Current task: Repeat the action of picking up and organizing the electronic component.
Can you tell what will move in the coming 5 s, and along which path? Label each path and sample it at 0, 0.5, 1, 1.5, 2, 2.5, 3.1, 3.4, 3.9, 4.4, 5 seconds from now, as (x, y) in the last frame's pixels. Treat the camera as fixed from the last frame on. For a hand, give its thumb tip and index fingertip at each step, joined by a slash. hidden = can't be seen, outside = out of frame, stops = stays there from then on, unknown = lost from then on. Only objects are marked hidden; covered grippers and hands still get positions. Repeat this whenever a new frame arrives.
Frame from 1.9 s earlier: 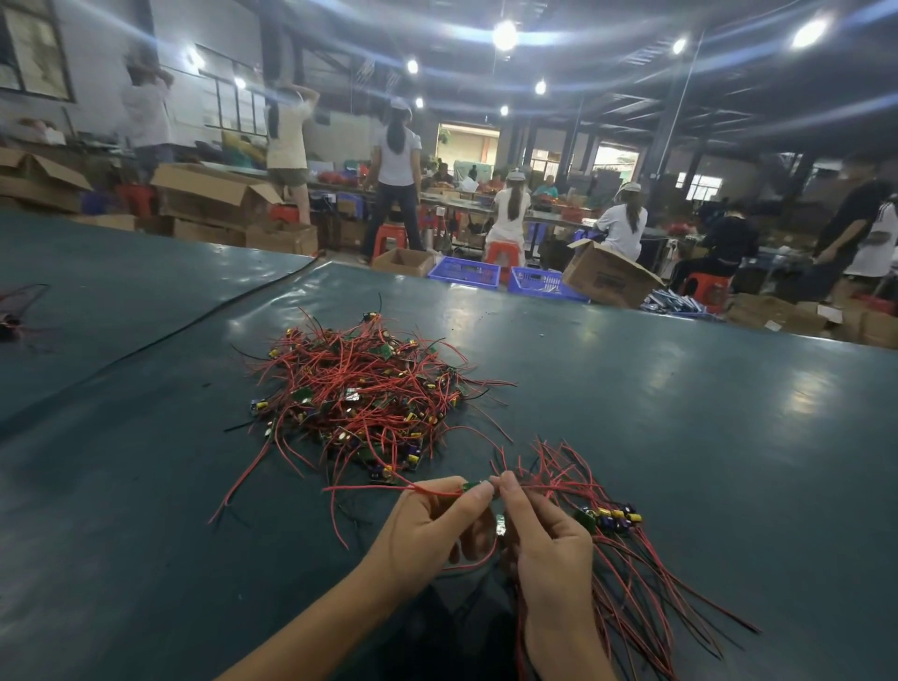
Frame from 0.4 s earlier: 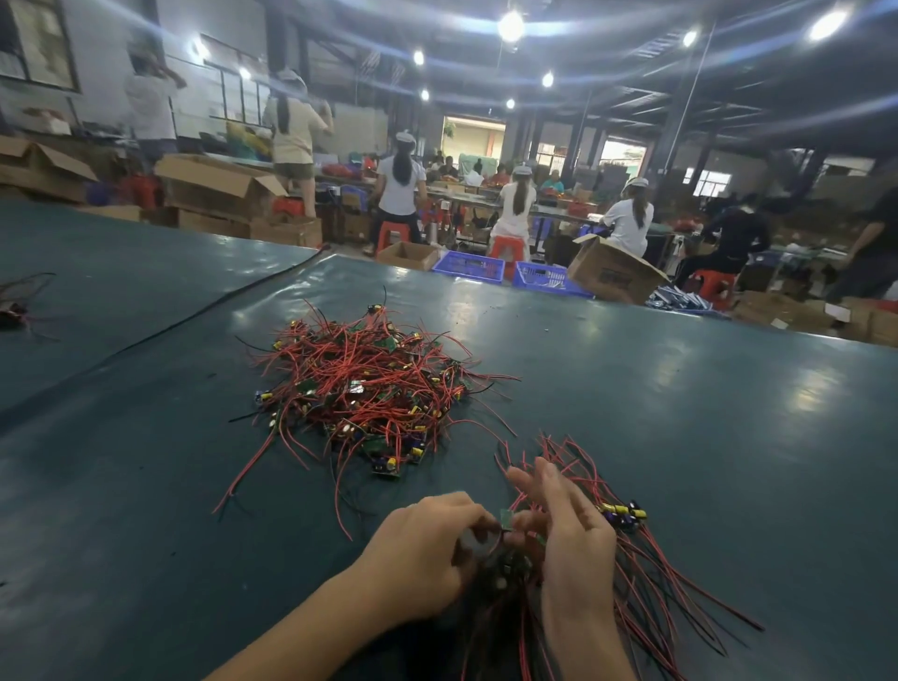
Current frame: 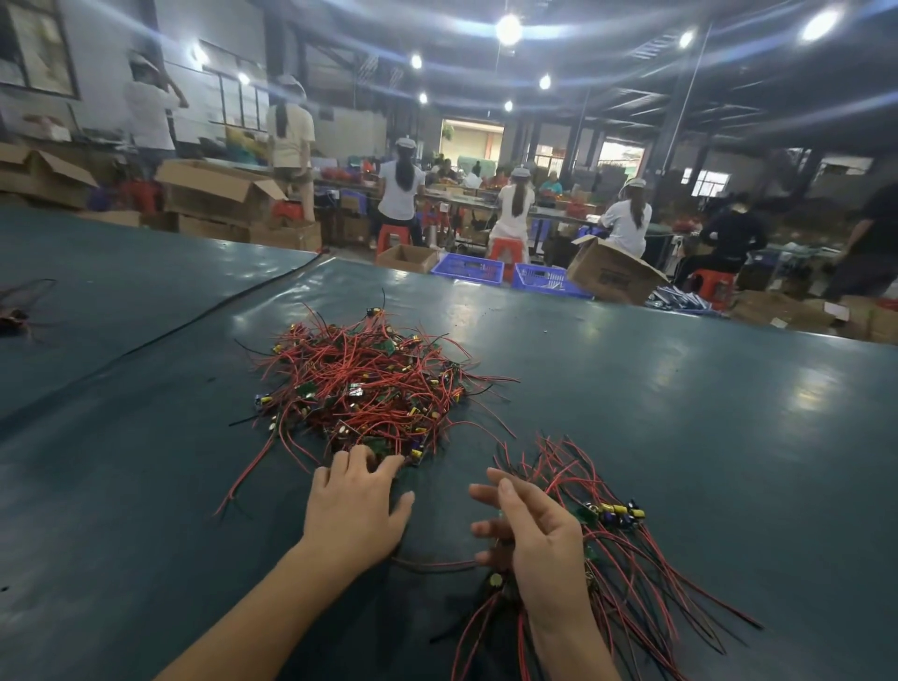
small yellow-and-blue circuit board with red and black wires: (411, 467) (443, 470) (489, 507) (487, 503) (482, 486) (486, 510) (488, 501) (490, 499) (475, 474) (486, 504) (495, 500)
left hand: (414, 484)/(402, 446) (459, 482)/(453, 461) (494, 512)/(497, 490) (478, 463)/(454, 532) (461, 454)/(467, 467) (498, 476)/(498, 516) (501, 481)/(484, 522) (502, 487)/(491, 521) (497, 474)/(484, 502) (499, 476)/(521, 527) (496, 475)/(508, 528)
right hand: (496, 484)/(481, 473) (491, 482)/(475, 481) (508, 471)/(488, 475) (510, 473)/(488, 475) (522, 470)/(507, 482) (496, 477)/(479, 479) (592, 467)/(568, 466) (494, 472)/(474, 483) (590, 458)/(550, 457) (498, 469)/(469, 531) (501, 472)/(463, 488)

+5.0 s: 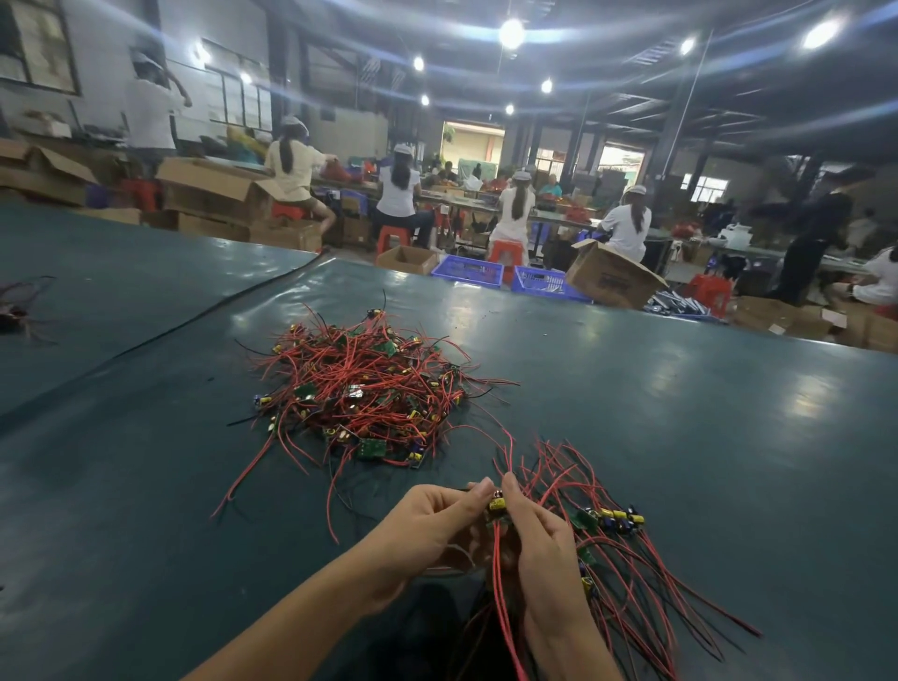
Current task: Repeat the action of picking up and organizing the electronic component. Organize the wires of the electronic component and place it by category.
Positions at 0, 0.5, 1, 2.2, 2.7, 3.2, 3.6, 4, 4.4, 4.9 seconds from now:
small yellow-and-blue circuit board with red and black wires: (497, 506) (506, 504) (495, 488) (490, 496) (494, 495) (499, 498) (481, 500) (457, 482) (464, 491) (469, 496)
left hand: (497, 480)/(508, 533) (535, 539)/(488, 533) (506, 489)/(504, 481) (490, 475)/(484, 495) (489, 477)/(484, 495) (493, 481)/(490, 501) (515, 501)/(518, 498) (484, 473)/(491, 499) (494, 482)/(498, 508) (502, 501)/(500, 483)
right hand: (502, 478)/(464, 493) (508, 476)/(485, 481) (503, 481)/(486, 475) (513, 473)/(503, 508) (518, 474)/(501, 480) (524, 473)/(507, 475) (512, 479)/(494, 478) (566, 469)/(553, 467) (532, 468)/(506, 476) (588, 472)/(589, 461)

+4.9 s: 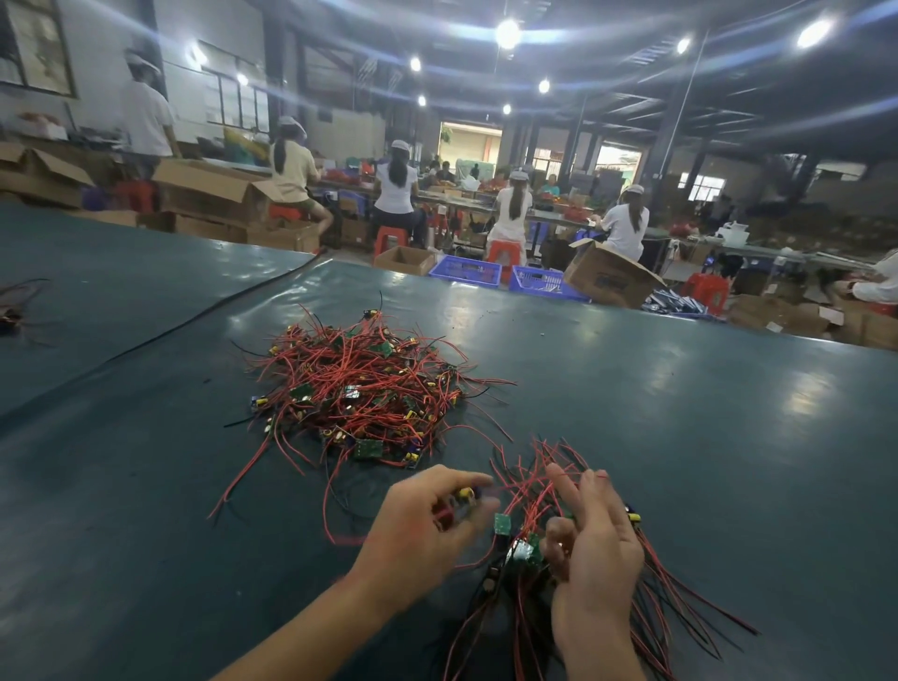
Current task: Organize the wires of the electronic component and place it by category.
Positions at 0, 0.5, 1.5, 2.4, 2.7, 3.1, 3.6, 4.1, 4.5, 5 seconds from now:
small yellow-and-blue circuit board with red and black wires: (464, 496) (470, 568) (469, 578) stops
small yellow-and-blue circuit board with red and black wires: (411, 458) (411, 458) (411, 458) (403, 476) (407, 491) (476, 520) (478, 512) (498, 492) (489, 497) (478, 488)
left hand: (498, 500)/(496, 482) (492, 567)/(527, 526) (392, 479)/(386, 429) (422, 493)/(414, 453) (431, 487)/(424, 469) (482, 531)/(500, 492) (476, 526)/(499, 488) (483, 512)/(459, 535) (482, 492)/(492, 487) (464, 475)/(479, 473)
right hand: (583, 470)/(585, 460) (535, 481)/(569, 459) (509, 490)/(518, 469) (503, 496)/(506, 476) (501, 495)/(501, 479) (499, 494)/(494, 484) (498, 488)/(488, 488) (516, 485)/(517, 472) (507, 485)/(511, 479) (502, 477)/(486, 503)

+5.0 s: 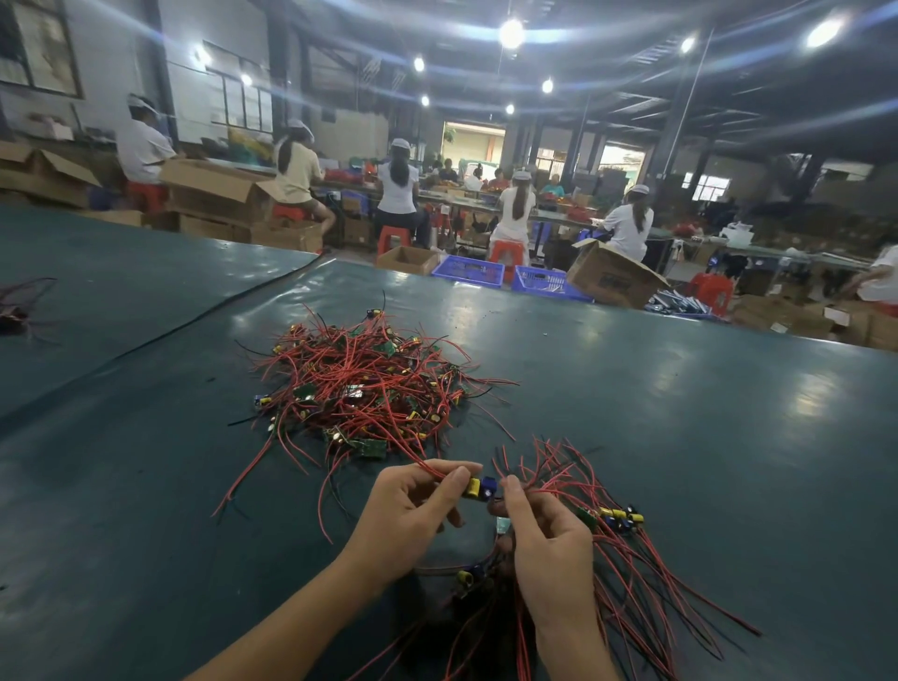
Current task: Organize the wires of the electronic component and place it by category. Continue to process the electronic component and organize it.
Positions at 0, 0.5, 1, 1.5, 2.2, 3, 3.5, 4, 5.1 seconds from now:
small yellow-and-blue circuit board with red and black wires: (481, 487) (485, 492) (488, 502) (487, 503) (482, 498) (487, 512) (464, 500) (439, 471) (430, 450)
left hand: (467, 475)/(482, 472) (478, 482)/(487, 507) (500, 506)/(492, 515) (490, 502)/(492, 512) (492, 503)/(484, 506) (488, 489)/(487, 523) (486, 497)/(487, 518) (467, 466)/(465, 491) (458, 462)/(459, 453)
right hand: (505, 477)/(489, 502) (509, 477)/(488, 493) (522, 478)/(509, 475) (513, 477)/(499, 473) (502, 480)/(476, 495) (508, 479)/(490, 486) (492, 481)/(474, 488) (550, 473)/(533, 482) (568, 473)/(540, 474)

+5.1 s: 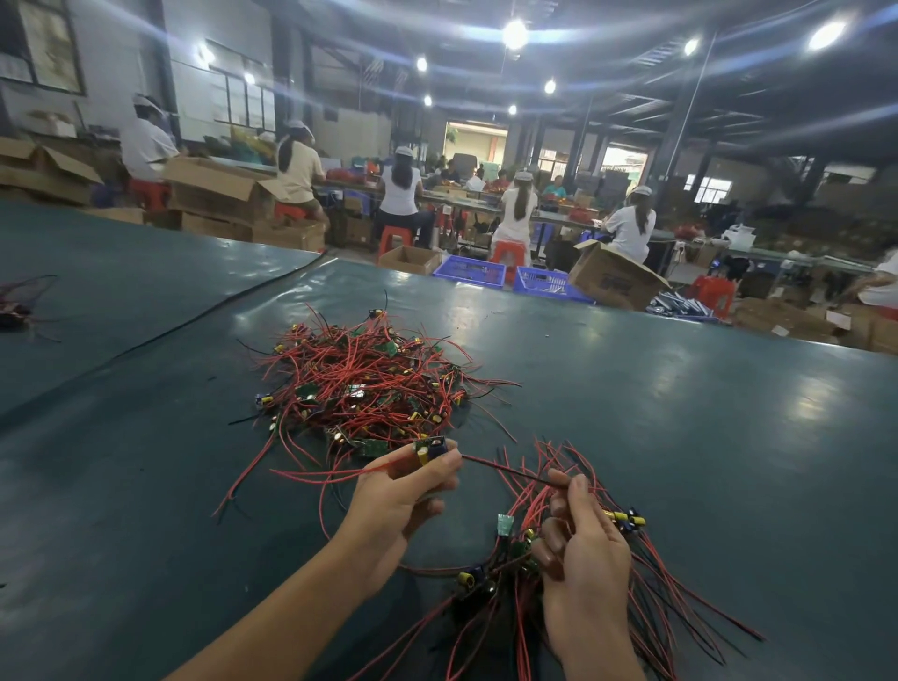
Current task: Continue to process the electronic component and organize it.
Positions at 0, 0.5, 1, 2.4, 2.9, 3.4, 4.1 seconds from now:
small yellow-and-blue circuit board with red and black wires: (432, 451) (439, 429) (469, 467) (484, 471) (455, 445) (451, 443) (463, 467)
left hand: (460, 463)/(461, 454) (444, 442)/(449, 446) (474, 481)/(481, 461) (480, 473)/(481, 457) (463, 456)/(449, 444) (460, 451)/(448, 450) (462, 453)/(458, 461)
right hand: (570, 475)/(542, 475) (567, 478)/(546, 483) (538, 480)/(535, 473) (460, 507)/(443, 501) (479, 496)/(452, 502) outside (496, 487)/(442, 504)

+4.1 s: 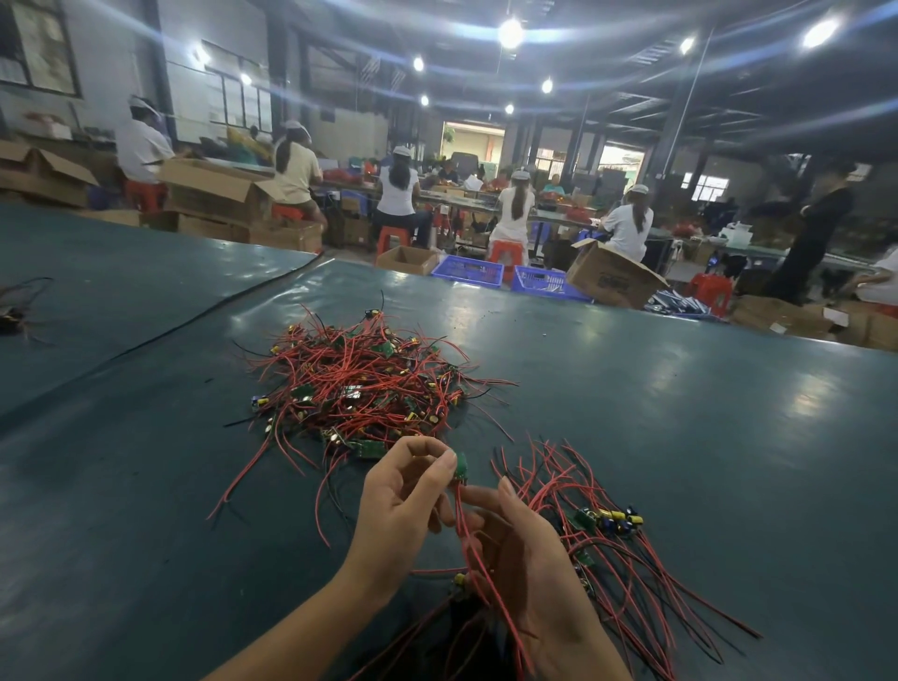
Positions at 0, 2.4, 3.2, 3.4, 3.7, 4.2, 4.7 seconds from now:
small yellow-and-blue circuit board with red and black wires: (459, 468) (487, 483) (488, 496) (485, 492) (490, 492) (485, 489) (497, 505)
left hand: (458, 454)/(454, 462) (488, 501)/(486, 467) (477, 476)/(493, 455) (503, 500)/(502, 485) (494, 488)/(496, 505) (486, 480)/(487, 497) (507, 492)/(501, 518)
right hand: (492, 487)/(439, 505) (485, 485)/(474, 475) (510, 477)/(494, 478) (505, 481)/(488, 485) (514, 472)/(501, 488) (546, 468)/(524, 485) (575, 470)/(544, 475)

